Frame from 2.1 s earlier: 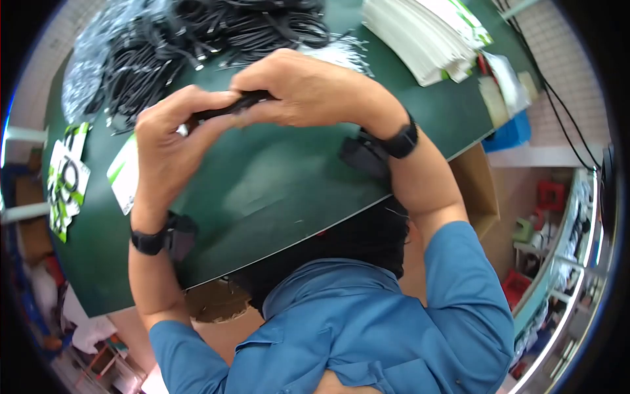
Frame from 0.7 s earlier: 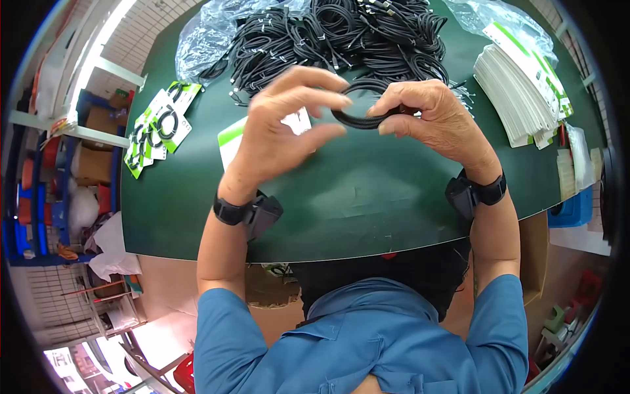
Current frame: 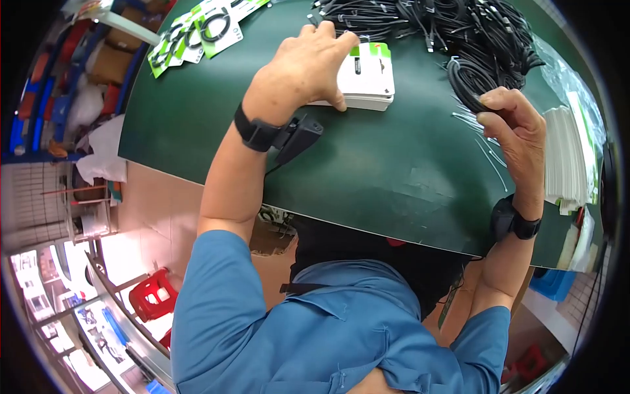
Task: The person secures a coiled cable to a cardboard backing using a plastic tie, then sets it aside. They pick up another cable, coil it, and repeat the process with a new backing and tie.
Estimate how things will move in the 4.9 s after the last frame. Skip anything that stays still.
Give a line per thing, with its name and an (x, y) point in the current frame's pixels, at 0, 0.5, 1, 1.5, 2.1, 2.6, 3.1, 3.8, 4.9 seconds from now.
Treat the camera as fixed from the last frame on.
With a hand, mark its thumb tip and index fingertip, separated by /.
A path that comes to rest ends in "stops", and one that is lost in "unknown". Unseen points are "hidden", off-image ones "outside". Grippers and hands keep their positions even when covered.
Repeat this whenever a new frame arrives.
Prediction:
coiled black cable: (474, 87) (469, 90) (512, 70) (506, 76) (531, 72) (558, 105) (501, 77) (487, 74) (465, 84)
green and white backing card: (352, 72) (352, 64) (483, 78) (520, 135) (536, 131) (549, 123) (527, 89) (520, 90) (496, 103)
left hand: (335, 98)/(353, 40) (346, 97)/(357, 40) (405, 80)/(423, 66) (457, 119)/(458, 118) (488, 122)/(486, 100) (479, 80)/(492, 119) (468, 87)/(479, 94) (483, 97)/(485, 94) (458, 77)/(456, 81)
right hand: (480, 116)/(484, 103) (477, 118)/(481, 105) (513, 92)/(517, 82) (502, 100)/(508, 90) (511, 84)/(524, 81) (525, 120)/(544, 124) (497, 111)/(505, 96) (480, 113)/(489, 94) (467, 124)/(469, 103)

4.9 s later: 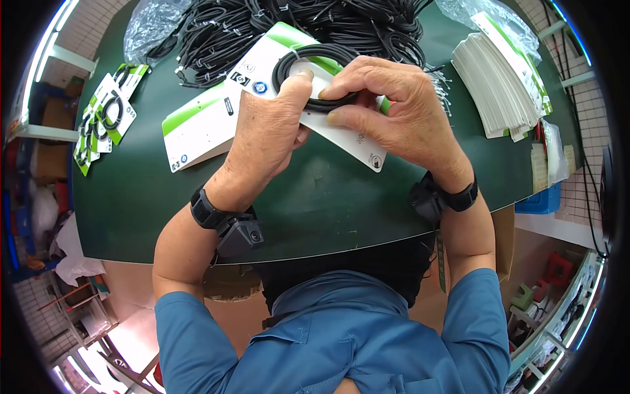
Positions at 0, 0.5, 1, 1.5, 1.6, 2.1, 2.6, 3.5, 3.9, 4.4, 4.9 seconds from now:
coiled black cable: (317, 77) (243, 25) (255, 27) (266, 33) (266, 42) (434, 137) (447, 155) (447, 167) hidden hidden hidden
green and white backing card: (315, 97) (262, 39) (279, 41) (285, 43) (280, 47) (375, 152) (381, 166) (377, 173) (371, 177) (372, 172) (373, 181)
white plastic zip tie: hidden hidden hidden (364, 69) (370, 55) (424, 33) (422, 51) (404, 86) (377, 102) (378, 69) (420, 77)
left hand: (307, 73)/(309, 77) (232, 31)/(238, 34) (246, 32)/(248, 39) (257, 32)/(250, 26) (258, 50)/(249, 42) (342, 151)/(375, 122) (344, 158)/(382, 139) (338, 167)/(370, 152) (344, 167)/(372, 153) (339, 169)/(380, 152) (342, 167)/(370, 152)
right hand: (336, 120)/(326, 97) (374, 97)/(372, 86) (366, 90)/(371, 85) (371, 73)/(373, 65) (379, 65)/(379, 57) (428, 37)/(420, 30) (429, 26)/(422, 23) (405, 72)/(392, 40) (384, 96)/(379, 66) (380, 91)/(376, 79) (381, 112)/(381, 98)

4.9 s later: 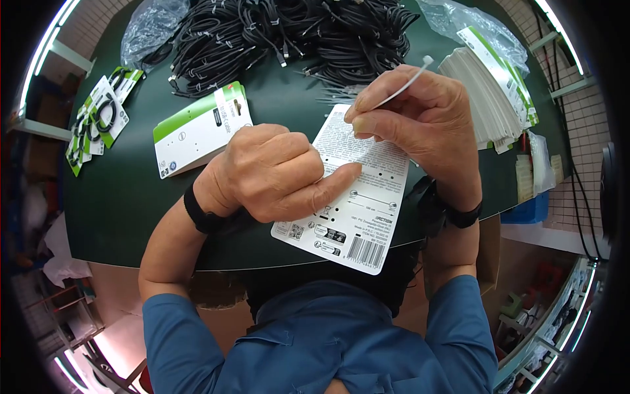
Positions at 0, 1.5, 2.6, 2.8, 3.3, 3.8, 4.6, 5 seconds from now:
coiled black cable: hidden hidden hidden (327, 101) (280, 63) (276, 56) (266, 52) (270, 55)
green and white backing card: (349, 192) (348, 203) (348, 183) (304, 74) (274, 56) (271, 51) (265, 50) (271, 51)
white plastic zip tie: (396, 94) (372, 118) (360, 116) hidden hidden hidden (267, 153) (273, 154)
left hand: (321, 179)/(347, 165) (321, 183)/(347, 171) (334, 169)/(353, 150) (314, 104)/(304, 89) (264, 64)/(259, 59) (263, 64)/(254, 55) (253, 56)/(252, 49) (259, 64)/(253, 60)
right hand: (357, 128)/(357, 114) (334, 151)/(339, 138) (356, 97)/(355, 67) (439, 47)/(451, 34) (300, 125)/(286, 123) (293, 120)/(294, 113) (287, 199)/(271, 189) (279, 183)/(265, 176)

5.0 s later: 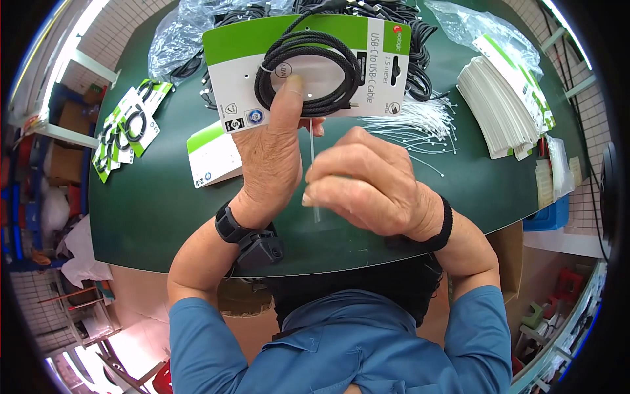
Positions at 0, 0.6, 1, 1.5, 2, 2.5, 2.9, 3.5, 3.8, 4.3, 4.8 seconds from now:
coiled black cable: (307, 74) (324, 84) (332, 88) (336, 93) stops
green and white backing card: (307, 70) (321, 76) (329, 80) (330, 82) (324, 77) (323, 76) (323, 77) (324, 78) (323, 78) (326, 84) (335, 85)
white plastic zip tie: (313, 165) (316, 178) (349, 144) (351, 98) (345, 128) (340, 137) (340, 138) (338, 139) (335, 140) (340, 142) (341, 140)
left hand: (298, 82)/(290, 77) (312, 91)/(297, 79) (319, 97)/(302, 74) (329, 100)/(323, 90) (327, 104)/(316, 87) (328, 105)/(318, 92) stops
right hand: (318, 193)/(307, 185) (333, 168)/(317, 154) (334, 144)/(337, 132) (350, 106)/(343, 92) (349, 144)/(329, 143) (351, 152)/(338, 145) (349, 141)/(341, 143) (349, 138)/(338, 139) (347, 134)/(338, 136) (349, 127)/(344, 121) (353, 129)/(345, 114)

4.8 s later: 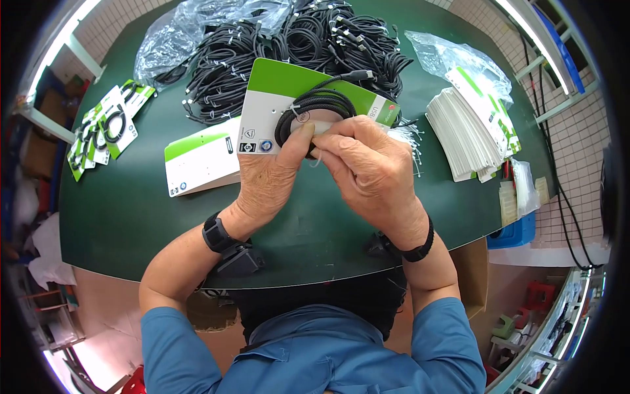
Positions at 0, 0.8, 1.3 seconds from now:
coiled black cable: (315, 118) (335, 152) (334, 157)
green and white backing card: (315, 109) (339, 141) (340, 145)
white plastic zip tie: (316, 161) (319, 180) (321, 184)
left hand: (309, 128)/(303, 116) (325, 149)/(315, 138) (324, 156)/(313, 139)
right hand: (328, 152)/(323, 137) (373, 169)/(355, 154) (365, 180)/(351, 163)

